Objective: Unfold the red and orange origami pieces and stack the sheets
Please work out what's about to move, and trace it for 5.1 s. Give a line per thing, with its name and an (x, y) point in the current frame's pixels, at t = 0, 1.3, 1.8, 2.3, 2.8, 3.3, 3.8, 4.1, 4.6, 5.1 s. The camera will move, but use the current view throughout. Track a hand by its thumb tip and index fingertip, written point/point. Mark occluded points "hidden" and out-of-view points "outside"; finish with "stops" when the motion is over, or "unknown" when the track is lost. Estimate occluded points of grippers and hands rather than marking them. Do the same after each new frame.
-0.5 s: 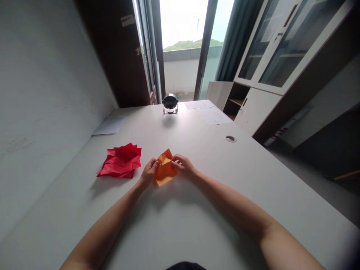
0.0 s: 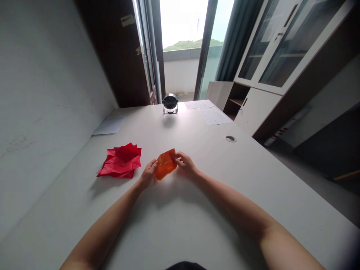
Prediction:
orange origami paper: (166, 164) (167, 157) (169, 161) (173, 165) (172, 164) (174, 164) (174, 164) (174, 166) (173, 166) (168, 166)
left hand: (159, 162)/(163, 163) (151, 158)/(154, 156) (156, 161)/(155, 166) (159, 165)/(157, 170) (158, 164)/(157, 169) (159, 164)/(156, 169) (160, 166)/(159, 160) (164, 170)/(161, 163) (160, 166)/(161, 165) unknown
right hand: (175, 160)/(174, 161) (185, 151)/(187, 154) (183, 149)/(182, 153) (181, 154)/(180, 153) (182, 156)/(180, 150) (184, 151)/(181, 150) (182, 151)/(179, 151) (181, 151)/(179, 153) stops

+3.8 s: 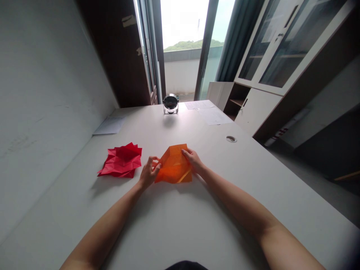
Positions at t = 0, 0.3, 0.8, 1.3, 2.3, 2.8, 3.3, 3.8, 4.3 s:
orange origami paper: (175, 164) (174, 166) (174, 166) (169, 166) (160, 160) (136, 159) (118, 158) (132, 154) (130, 156)
right hand: (183, 150)/(180, 151) (182, 151)/(180, 153) (180, 152)/(179, 154) (181, 152)/(181, 155) (176, 157)/(174, 159) (177, 155)/(177, 160) stops

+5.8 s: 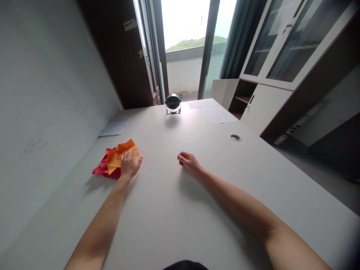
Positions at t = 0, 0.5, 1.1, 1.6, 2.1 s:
left hand: (141, 157)/(138, 151) (164, 168)/(164, 158) (168, 171)/(167, 157) stops
right hand: (178, 156)/(179, 160) (176, 165)/(173, 156) (173, 168)/(172, 156) stops

